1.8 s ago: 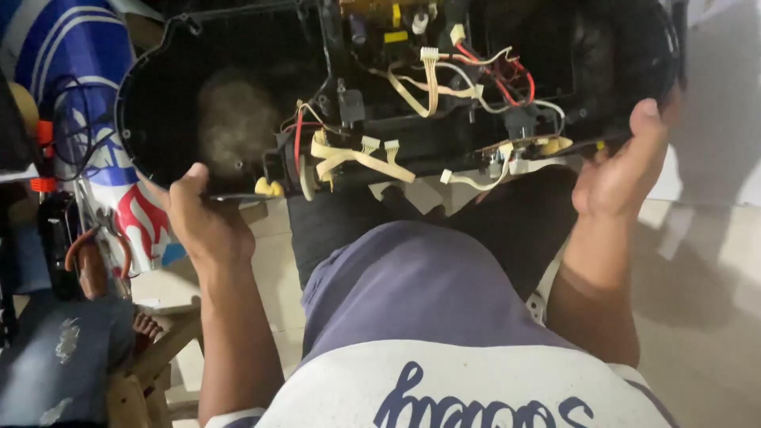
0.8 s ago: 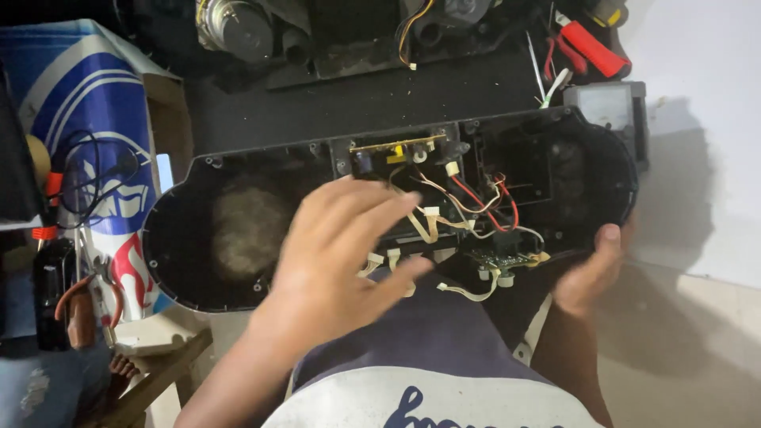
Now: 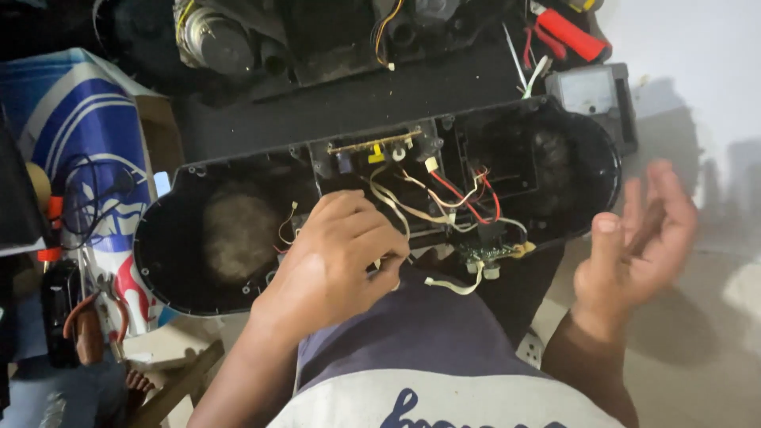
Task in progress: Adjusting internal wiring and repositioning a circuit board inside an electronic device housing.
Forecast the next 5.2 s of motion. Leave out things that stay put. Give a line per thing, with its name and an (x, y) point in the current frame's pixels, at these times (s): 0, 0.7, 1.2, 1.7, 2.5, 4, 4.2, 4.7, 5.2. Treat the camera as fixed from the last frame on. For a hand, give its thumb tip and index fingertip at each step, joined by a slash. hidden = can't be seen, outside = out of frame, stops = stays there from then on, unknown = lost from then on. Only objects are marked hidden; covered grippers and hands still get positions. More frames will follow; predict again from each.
red and white wire bunch: (457, 200) (465, 203) (461, 203) (463, 209) (477, 210) (487, 169) (498, 173) (499, 192) (493, 196)
beige ribbon cable with white connectors: (402, 214) (396, 209) (400, 203) (409, 217) (410, 237) (408, 244) (411, 241) (413, 240) (415, 246)
left hand: (393, 259)/(396, 255) (388, 249)/(396, 238) (401, 243)/(419, 208) (401, 242)/(420, 211) (406, 250)/(406, 241) (407, 252)/(408, 244) (404, 247)/(411, 241) (405, 247)/(411, 241) (409, 251)/(411, 246)
right hand: (603, 215)/(663, 182) (491, 203)/(492, 192) (468, 227)/(476, 208) (457, 231)/(462, 219) (466, 238)/(477, 232) (492, 178)/(494, 166) (495, 187)/(501, 165) (477, 249)/(488, 226) (474, 240)/(483, 234)

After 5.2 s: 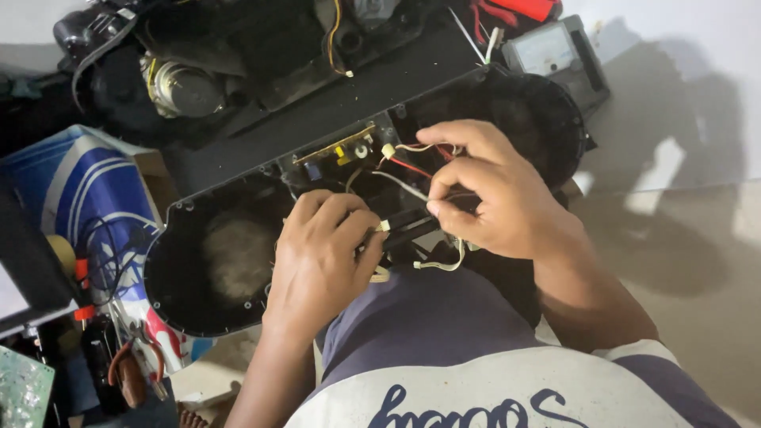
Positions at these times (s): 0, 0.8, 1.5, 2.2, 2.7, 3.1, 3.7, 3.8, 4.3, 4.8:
red and white wire bunch: (416, 157) (424, 149) (420, 150) (420, 158) (385, 205) (429, 185) (445, 151) stops
beige ribbon cable with white connectors: (376, 226) (378, 226) (377, 228) (386, 221) (393, 252) (399, 244) (412, 224) (419, 215) (396, 214) (396, 214)
left hand: (376, 233)/(375, 227) (376, 236)/(380, 228) (375, 239)/(375, 231) (373, 237)/(371, 231) (419, 214)/(416, 213) (435, 243)/(423, 246) (425, 234)/(421, 210) (426, 216)/(422, 199) (420, 146)/(419, 134) (416, 147)/(412, 141)
right hand: (435, 208)/(440, 200) (457, 169)/(445, 164) (448, 170)/(444, 161) (448, 165)/(422, 155) (405, 215)/(388, 187) (448, 186)/(433, 177) (467, 165)/(466, 146) (468, 157)/(472, 139) (479, 157)/(471, 141) (479, 154)/(485, 126)

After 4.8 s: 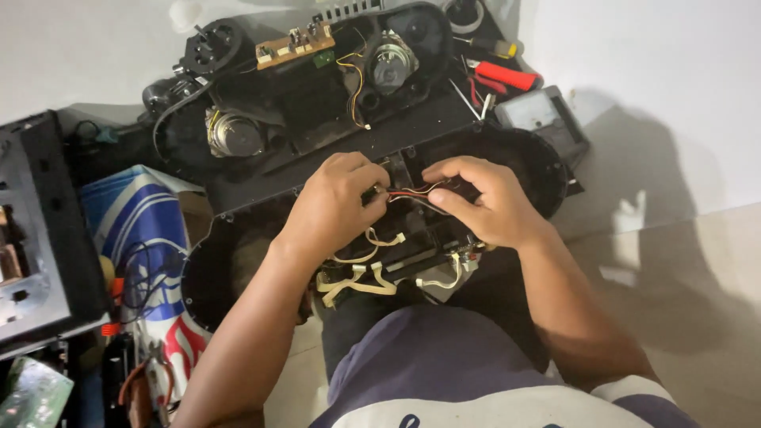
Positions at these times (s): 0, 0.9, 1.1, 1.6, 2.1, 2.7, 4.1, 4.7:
red and white wire bunch: (410, 193) (396, 190) hidden hidden hidden hidden hidden (397, 205)
small brown circuit board: (328, 189) (328, 189) (374, 180) (380, 181) (384, 180) hidden hidden hidden
left hand: (385, 189)/(382, 185) (346, 163)/(348, 146) (361, 185)/(364, 168) (363, 180)/(364, 167) (367, 180)/(365, 185) stops
right hand: (432, 197)/(436, 177) (392, 192)/(400, 190) (395, 193)/(403, 194) (389, 198)/(397, 184) (401, 212)/(392, 181) (386, 201)/(387, 183) (389, 199)/(387, 170) (388, 198)/(390, 180)

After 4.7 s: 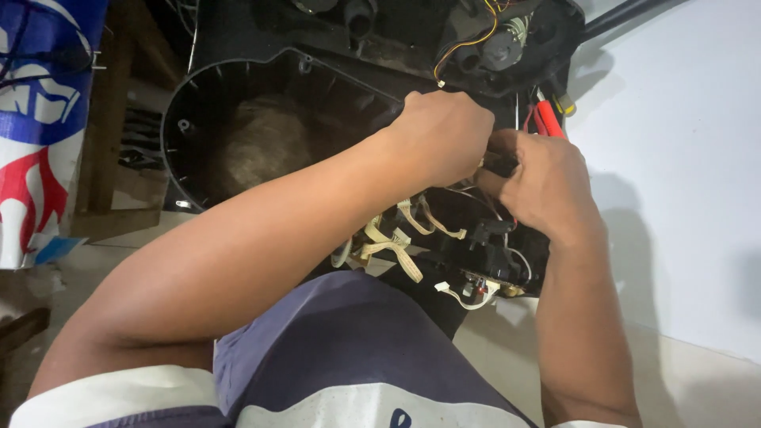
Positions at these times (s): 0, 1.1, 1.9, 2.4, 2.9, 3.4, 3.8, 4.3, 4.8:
black plastic device housing: (378, 181) (400, 200) (395, 177) (414, 174) (415, 185) (425, 184) (430, 186) (440, 182) (450, 184)
red and white wire bunch: (473, 188) (533, 188) stops
beige ribbon cable with white connectors: (428, 224) (428, 224) (428, 224) (428, 224) (428, 224) (428, 224) (428, 224) (426, 200) (451, 199)
small brown circuit board: hidden (488, 151) (478, 129) stops
left hand: (470, 148)/(457, 152) (481, 151)/(485, 129) (295, 135)/(251, 67) (264, 115)/(239, 78) (257, 117)/(245, 93) (257, 123)/(248, 104) (259, 120)/(249, 95) (424, 215)/(450, 205) (485, 222)/(502, 214)
right hand: (482, 179)/(491, 161) (578, 273)/(596, 261) (560, 271)/(565, 247) (576, 270)/(591, 241) (585, 273)/(577, 236) (587, 272)/(572, 234) (589, 272)/(574, 234) (598, 276)/(578, 233) (594, 278)/(573, 245)

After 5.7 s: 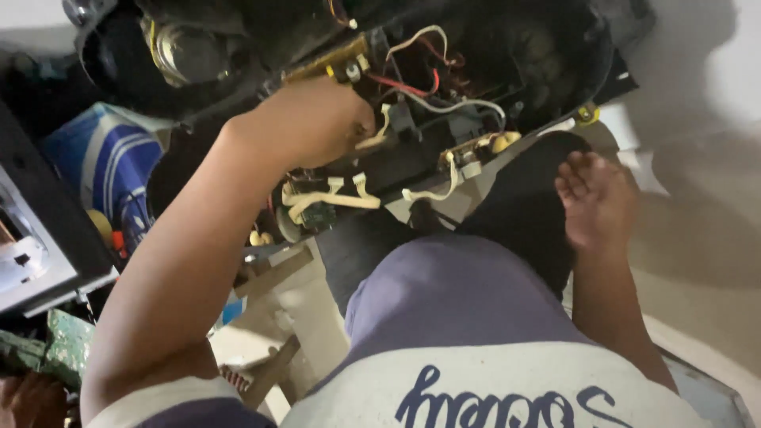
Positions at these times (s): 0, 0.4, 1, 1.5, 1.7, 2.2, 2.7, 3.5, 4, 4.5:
red and white wire bunch: (410, 69) (410, 69) (410, 69) (410, 69) (410, 69) (410, 69) (410, 69) (410, 69) (422, 101) (416, 105)
beige ribbon cable with white connectors: (376, 133) (375, 143) (370, 158) (384, 161) (386, 161) (383, 164) (382, 164) (382, 184) (375, 192) (372, 184)
left hand: (335, 142)/(364, 135) (347, 151)/(353, 151) (347, 156)/(343, 159) (351, 154)/(355, 163) (355, 151)/(363, 162) (357, 147)/(371, 169) (385, 138)/(374, 155) (384, 117)/(408, 63) (392, 121)/(400, 109) (390, 117)/(396, 109)
right hand: (604, 167)/(593, 160) (564, 163)/(558, 162) (544, 173)/(541, 171) (518, 183)/(512, 182) (461, 232)/(448, 217) (400, 225)/(402, 168) (382, 174)/(378, 195) (392, 212)/(383, 213) (391, 223)/(378, 217) (398, 245)/(391, 221)

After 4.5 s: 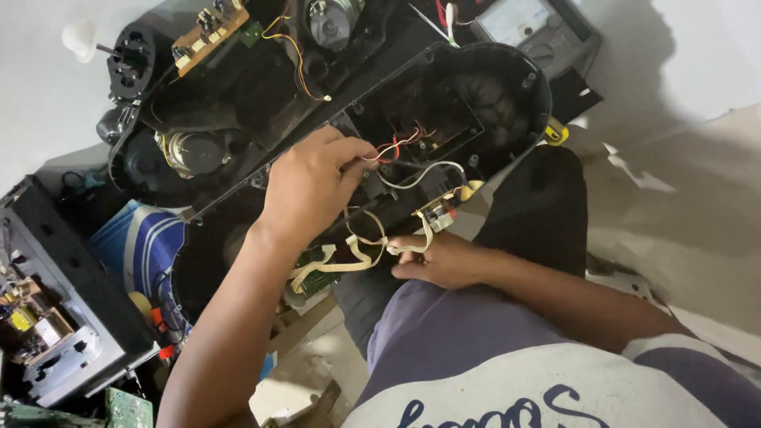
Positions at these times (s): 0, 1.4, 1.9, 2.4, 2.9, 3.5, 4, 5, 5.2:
red and white wire bunch: (388, 150) (370, 151) (374, 155) (348, 152) (345, 177) (356, 184) (358, 184) (388, 174) (387, 176)
left hand: (365, 165)/(369, 157) (360, 172)/(366, 159) (356, 175)/(366, 163) (353, 161)/(362, 146) (310, 148)/(311, 135) (361, 177)/(370, 174) (361, 175)/(367, 176) (365, 180)/(376, 179) (365, 182)/(376, 180)
right hand: (399, 275)/(391, 253) (408, 153)/(400, 154) (409, 157)/(399, 156) (406, 152)/(389, 107) (406, 150)/(387, 148) (397, 161)/(390, 160) (397, 161)/(394, 159) (403, 166)/(420, 167) (399, 167)/(427, 164)

